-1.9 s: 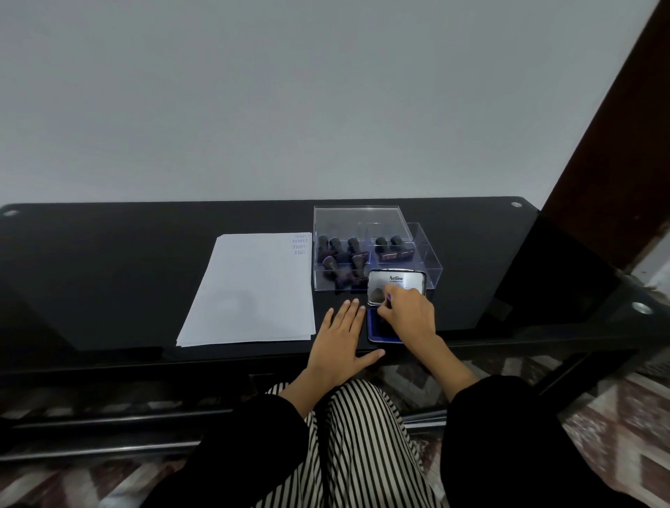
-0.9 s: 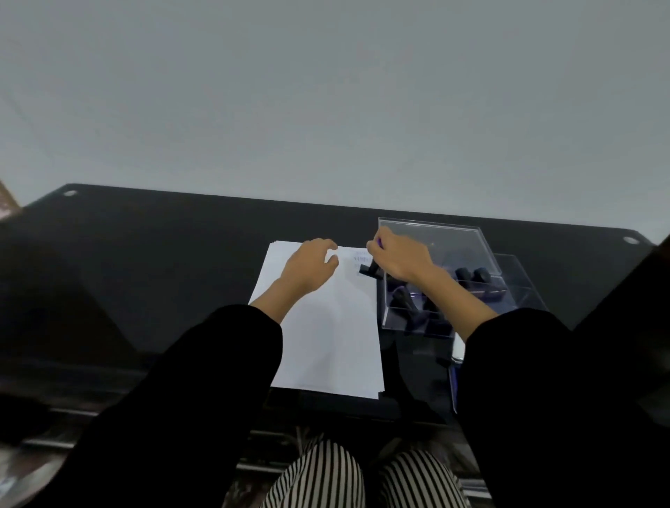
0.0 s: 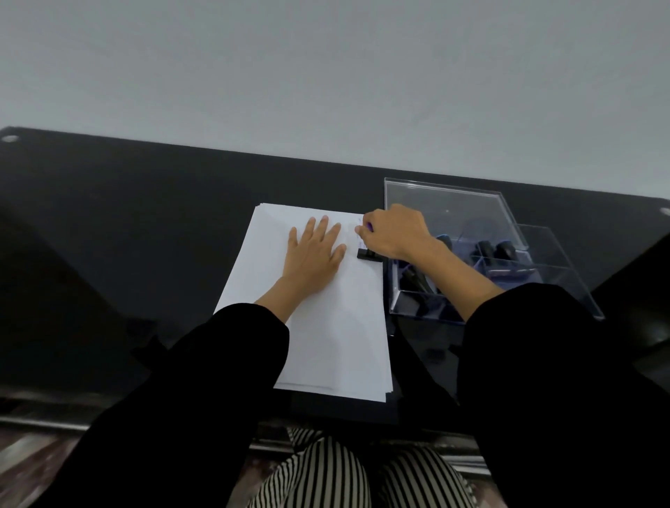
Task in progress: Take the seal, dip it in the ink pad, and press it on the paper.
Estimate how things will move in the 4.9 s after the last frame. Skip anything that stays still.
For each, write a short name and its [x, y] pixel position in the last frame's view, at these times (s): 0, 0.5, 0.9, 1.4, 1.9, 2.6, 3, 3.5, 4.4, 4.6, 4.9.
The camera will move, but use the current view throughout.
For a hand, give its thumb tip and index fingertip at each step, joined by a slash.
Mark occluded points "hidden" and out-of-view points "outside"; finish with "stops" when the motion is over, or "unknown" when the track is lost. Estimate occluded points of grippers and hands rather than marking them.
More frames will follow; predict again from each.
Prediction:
black stamp with purple top: [371, 246] [368, 247] [368, 248] [369, 247] [368, 247] [369, 247] [392, 211] [443, 234] [444, 263] [437, 270] hidden
left hand: [340, 243]/[334, 219] [340, 243]/[334, 219] [340, 243]/[335, 219] [341, 244]/[335, 219] [341, 243]/[335, 218] [342, 243]/[334, 219] [330, 237]/[334, 228] [369, 227]/[384, 218] [404, 252]/[415, 243] stops
right hand: [356, 219]/[376, 234] [357, 223]/[368, 222] [359, 223]/[368, 225] [360, 225]/[369, 230] [360, 226]/[367, 231] [359, 224]/[368, 229] [395, 183]/[395, 195] [441, 212]/[444, 227] [425, 251]/[448, 242] [420, 255]/[445, 238] [426, 259]/[441, 239]

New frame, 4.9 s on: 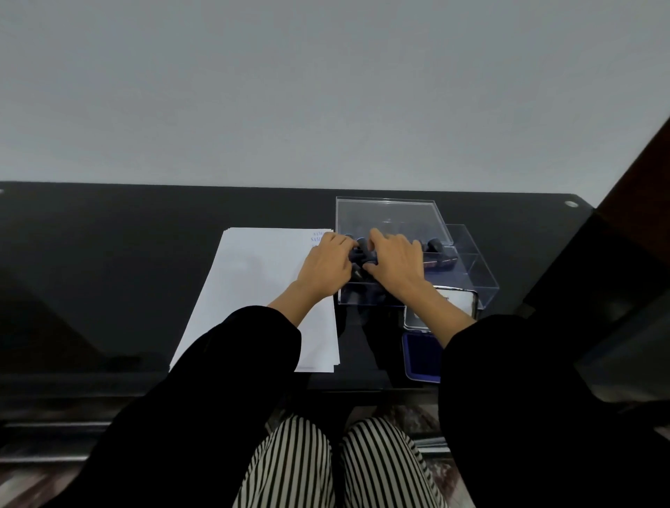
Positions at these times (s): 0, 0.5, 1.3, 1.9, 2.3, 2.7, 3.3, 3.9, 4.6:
black stamp with purple top: [356, 273] [359, 272] [425, 248] [475, 343] [455, 349] [444, 351] [444, 365] [438, 345] [441, 359]
left hand: [344, 257]/[353, 244] [345, 259]/[352, 241] [354, 240]/[365, 229] [428, 367]/[407, 325] [448, 399]/[406, 327] [432, 385]/[402, 320] stops
right hand: [363, 258]/[374, 241] [347, 269]/[362, 249] [412, 241]/[433, 235] [454, 333]/[461, 323] [435, 339]/[449, 328] [433, 342]/[446, 340] [435, 350]/[446, 352] [426, 334]/[439, 332] [435, 344]/[446, 348]

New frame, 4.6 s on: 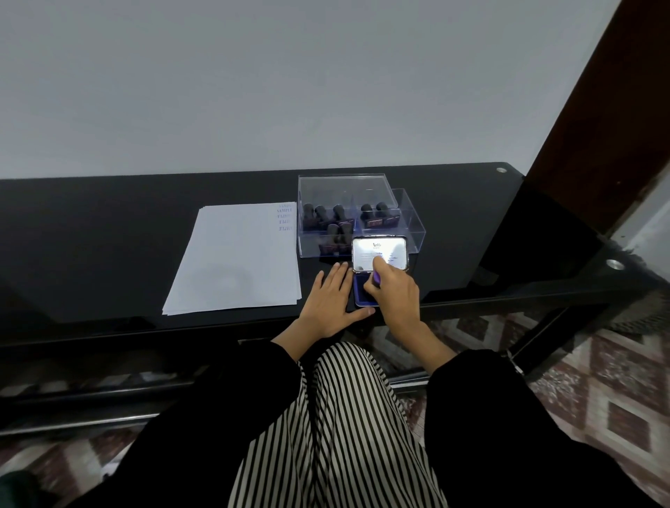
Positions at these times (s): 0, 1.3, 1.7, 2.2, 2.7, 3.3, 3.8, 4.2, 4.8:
black stamp with purple top: [376, 282] [296, 176] [268, 182] [267, 194] [267, 195] stops
left hand: [372, 306]/[352, 263] [244, 193]/[250, 185] [252, 202]/[252, 189] [261, 217]/[255, 201] stops
right hand: [374, 275]/[380, 276] [290, 165]/[300, 172] [260, 173]/[270, 178] [260, 184]/[269, 187] [260, 185]/[268, 187] [258, 185]/[266, 187] [258, 188]/[265, 187] stops

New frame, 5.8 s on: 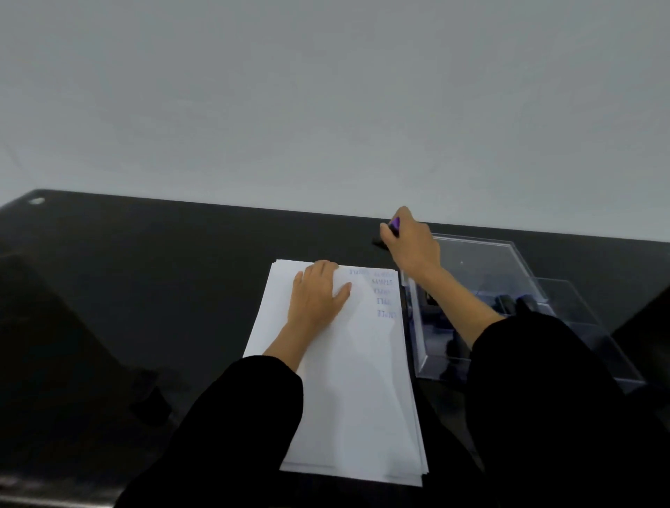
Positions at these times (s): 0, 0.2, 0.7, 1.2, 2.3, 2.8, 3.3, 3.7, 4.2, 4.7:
black stamp with purple top: [389, 234] [416, 229] [556, 306] [619, 467] [587, 499] [578, 485] outside [574, 484] [570, 472] outside
blue ink pad with hinged lid: hidden hidden [602, 500] [596, 494] [539, 440] stops
left hand: [346, 279]/[335, 263] [363, 265]/[356, 245] [496, 349]/[483, 320] outside/[544, 428] outside/[511, 426] outside/[509, 426] outside/[508, 424] outside/[509, 426] outside/[509, 426] outside/[509, 424]
right hand: [386, 221]/[395, 229] [412, 215]/[423, 223] [543, 288]/[573, 309] [603, 451]/[638, 473] [581, 466]/[588, 482] [570, 458]/[582, 477] [562, 501]/outside [564, 465]/[579, 482] [566, 450]/[572, 459] [563, 494]/outside

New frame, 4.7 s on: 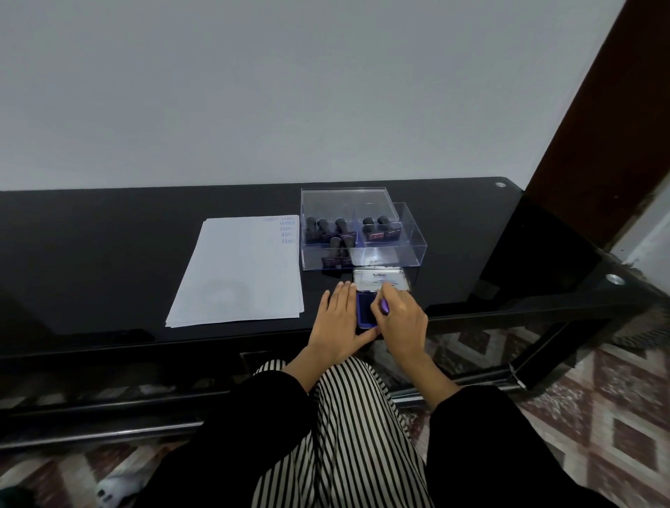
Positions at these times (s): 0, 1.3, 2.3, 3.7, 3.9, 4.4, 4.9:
black stamp with purple top: [383, 309] [379, 291] [332, 201] [266, 215] stops
left hand: [381, 326]/[352, 281] [384, 324]/[353, 282] [279, 212]/[283, 204] [256, 230]/[250, 214] stops
right hand: [376, 307]/[381, 309] [375, 279]/[380, 287] [322, 192]/[334, 205] [259, 200]/[268, 207] stops

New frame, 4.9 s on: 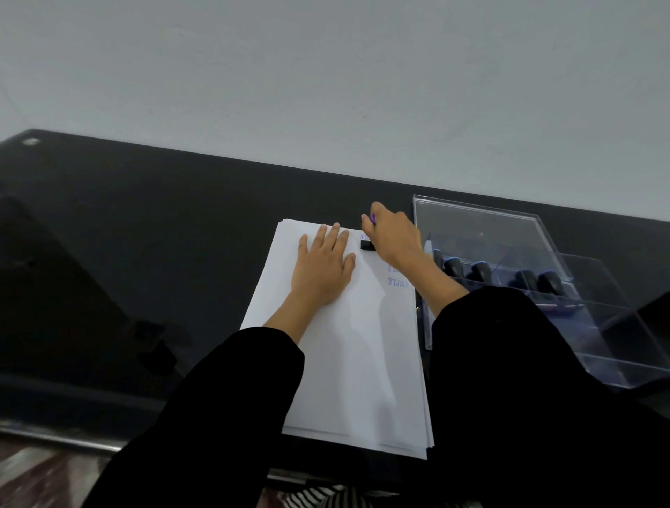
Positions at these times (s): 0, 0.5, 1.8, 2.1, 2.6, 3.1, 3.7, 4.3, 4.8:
black stamp with purple top: [371, 235] [372, 235] [387, 228] [434, 196] [510, 272] [472, 298] [445, 304] stops
left hand: [351, 251]/[343, 224] [351, 251]/[343, 224] [349, 248]/[342, 232] [352, 246]/[357, 232] [453, 292]/[447, 261] [444, 305]/[441, 270] [449, 306]/[443, 270] [564, 267]/[562, 234] [555, 279]/[537, 243]
right hand: [367, 212]/[375, 221] [367, 218]/[377, 224] [383, 204]/[392, 220] [440, 168]/[444, 196] [500, 251]/[521, 267] [458, 276]/[483, 310] [457, 309]/[466, 292] [582, 273]/[570, 268] [547, 272]/[564, 265]

